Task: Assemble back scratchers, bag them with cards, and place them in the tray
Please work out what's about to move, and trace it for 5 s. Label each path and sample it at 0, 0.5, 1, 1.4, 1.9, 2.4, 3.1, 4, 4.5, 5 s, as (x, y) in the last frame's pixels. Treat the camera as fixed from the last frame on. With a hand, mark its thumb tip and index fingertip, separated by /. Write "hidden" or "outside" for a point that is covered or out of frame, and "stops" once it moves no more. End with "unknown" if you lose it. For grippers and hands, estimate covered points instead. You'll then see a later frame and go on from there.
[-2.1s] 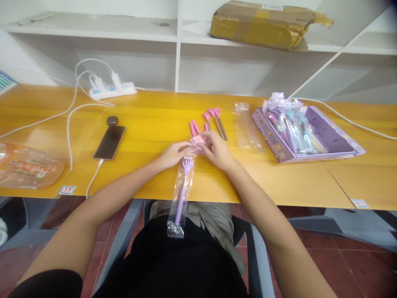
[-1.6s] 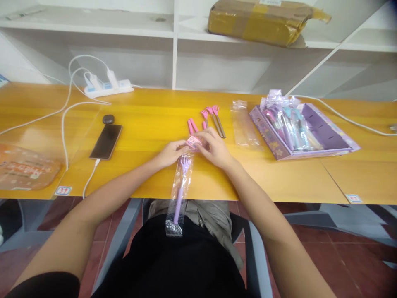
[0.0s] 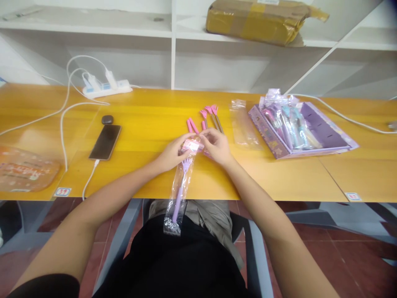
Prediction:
bagged purple back scratcher with card: (181, 186) (181, 186) (180, 186) (184, 175) (236, 103) (263, 113) (290, 122) stops
telescopic metal rod with pink claw: (205, 118) (205, 118) (205, 118) (205, 118) (205, 118) (205, 118) (200, 119) (232, 115) (236, 122) (232, 125)
pink handle sleeve: (203, 125) (203, 125) (203, 125) (203, 125) (203, 125) (203, 125) (203, 125) (183, 142) (187, 141) (187, 142)
left hand: (191, 153)/(197, 136) (194, 152)/(191, 146) (189, 144)/(189, 146) (194, 153)/(191, 146) (179, 129)/(180, 131) (182, 133)/(183, 137) (181, 139)/(184, 142) (186, 140)/(186, 142) (189, 138)/(191, 145) (189, 141)/(191, 147)
right hand: (198, 135)/(199, 138) (193, 148)/(193, 148) (191, 149)/(199, 144) (198, 139)/(202, 134) (226, 132)/(227, 131) unknown

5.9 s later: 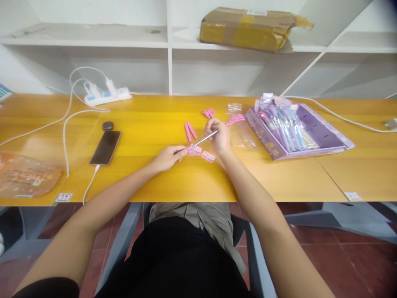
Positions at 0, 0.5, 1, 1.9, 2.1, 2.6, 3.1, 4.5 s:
telescopic metal rod with pink claw: (214, 133) (211, 135) (207, 138) (203, 139) (201, 139) (199, 140) (199, 141) (201, 144)
left hand: (189, 150)/(187, 157) (189, 149)/(188, 156) (189, 149)/(185, 158) (189, 148)/(182, 158) stops
right hand: (212, 118)/(210, 128) (207, 122)/(205, 132) (201, 127)/(198, 135) (189, 132)/(181, 143) (186, 134)/(177, 143) (182, 136)/(173, 144) (182, 137)/(171, 138) (191, 135)/(183, 144)

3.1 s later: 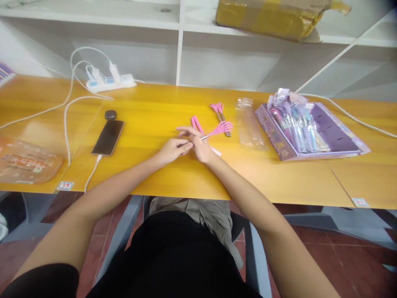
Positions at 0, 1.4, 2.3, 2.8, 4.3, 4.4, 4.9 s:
telescopic metal rod with pink claw: (208, 136) (209, 139) (211, 139) (202, 151) (219, 176) (220, 175) (199, 166)
pink handle sleeve: hidden (187, 146) (189, 147) (180, 149) (132, 165) (132, 168) (162, 168)
left hand: (196, 143)/(184, 153) (196, 145)/(186, 155) (196, 145)/(188, 155) (181, 150)/(175, 151) (132, 168)/(136, 165) (133, 170)/(137, 168) (162, 171)/(165, 168)
right hand: (189, 130)/(177, 131) (198, 129)/(189, 138) (217, 136)/(219, 119) (231, 152)/(225, 148) (314, 190)/(309, 188) (313, 185)/(306, 184) (244, 170)/(234, 165)

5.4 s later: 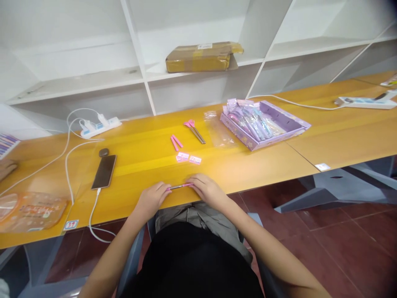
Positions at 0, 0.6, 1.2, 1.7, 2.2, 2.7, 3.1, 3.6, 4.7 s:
telescopic metal rod with pink claw: (182, 185) (182, 187) (198, 181) (209, 183) (208, 183) (208, 174) (186, 184) (188, 185) (201, 182)
pink handle sleeve: (168, 189) (169, 190) (119, 195) (133, 192) (131, 195) (148, 192) (173, 186) (175, 186) (132, 192)
left hand: (170, 192)/(171, 189) (171, 191)/(167, 194) (121, 187)/(115, 198) (134, 194)/(134, 193) (128, 197)/(134, 194) (147, 196)/(151, 191) (175, 187)/(174, 188) (176, 188)/(173, 190) (127, 192)/(127, 197)
right hand: (190, 186)/(185, 183) (190, 187)/(186, 186) (274, 166)/(274, 168) (280, 173)/(278, 173) (281, 170)/(278, 170) (263, 158)/(261, 159) (195, 183)/(191, 183) (196, 184)/(194, 184) (268, 173)/(266, 173)

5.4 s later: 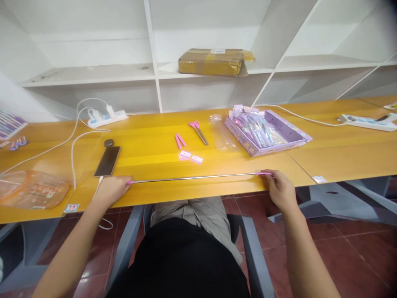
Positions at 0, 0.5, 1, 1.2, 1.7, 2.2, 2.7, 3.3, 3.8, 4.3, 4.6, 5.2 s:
telescopic metal rod with pink claw: (200, 177) (208, 173) (187, 170) (184, 172) (186, 180) (186, 181) (210, 184) (212, 185) (223, 175) (200, 168) (186, 167) (179, 138)
pink handle sleeve: (129, 182) (138, 180) (173, 175) (171, 176) (175, 181) (176, 183) (135, 188) (135, 191) (139, 188) (155, 181) (171, 174) (170, 154)
left hand: (129, 182)/(126, 187) (137, 180)/(134, 185) (171, 176)/(171, 180) (169, 176)/(166, 179) (177, 183)/(172, 184) (178, 185)/(174, 185) (134, 187)/(128, 191) (136, 190)/(130, 193) (141, 187)/(138, 190) (158, 183)/(155, 186) (175, 176)/(171, 182) (174, 150)/(175, 156)
right hand: (265, 174)/(260, 173) (276, 165)/(270, 163) (198, 171)/(195, 156) (196, 172)/(187, 164) (191, 178)/(184, 174) (197, 185)/(188, 179) (285, 180)/(275, 179) (286, 180)/(286, 181) (296, 169)/(315, 161) (231, 176)/(246, 153) (198, 179)/(198, 156) (225, 139)/(228, 138)

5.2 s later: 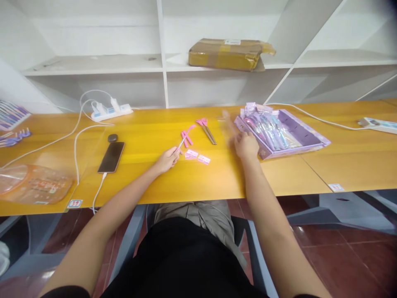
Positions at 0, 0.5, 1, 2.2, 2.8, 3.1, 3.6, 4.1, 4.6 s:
telescopic metal rod with pink claw: (186, 136) (184, 137) (173, 130) (177, 146) (176, 146) (163, 139) (159, 139) (159, 132) (153, 129)
pink handle sleeve: (176, 152) (176, 153) (169, 149) (191, 154) (191, 153) (182, 145) (181, 150) (173, 147) (169, 144)
clear plastic bag: (231, 127) (249, 125) (164, 142) (135, 127) (145, 127) (137, 133) (144, 130) (163, 135) (158, 133)
left hand: (181, 148)/(182, 155) (184, 150)/(179, 145) (179, 146)/(176, 152) (159, 133)/(160, 139) (170, 138)/(169, 143) (152, 130)/(154, 134) (164, 135)/(165, 139) (182, 150)/(181, 154) (178, 145)/(175, 150)
right hand: (234, 138)/(237, 137) (254, 125)/(251, 121) (186, 148)/(183, 151) (184, 152)/(189, 159) (184, 151)/(183, 149) (192, 148)/(186, 144) (187, 162)/(184, 150) (178, 160)/(180, 151) (181, 157)/(183, 148)

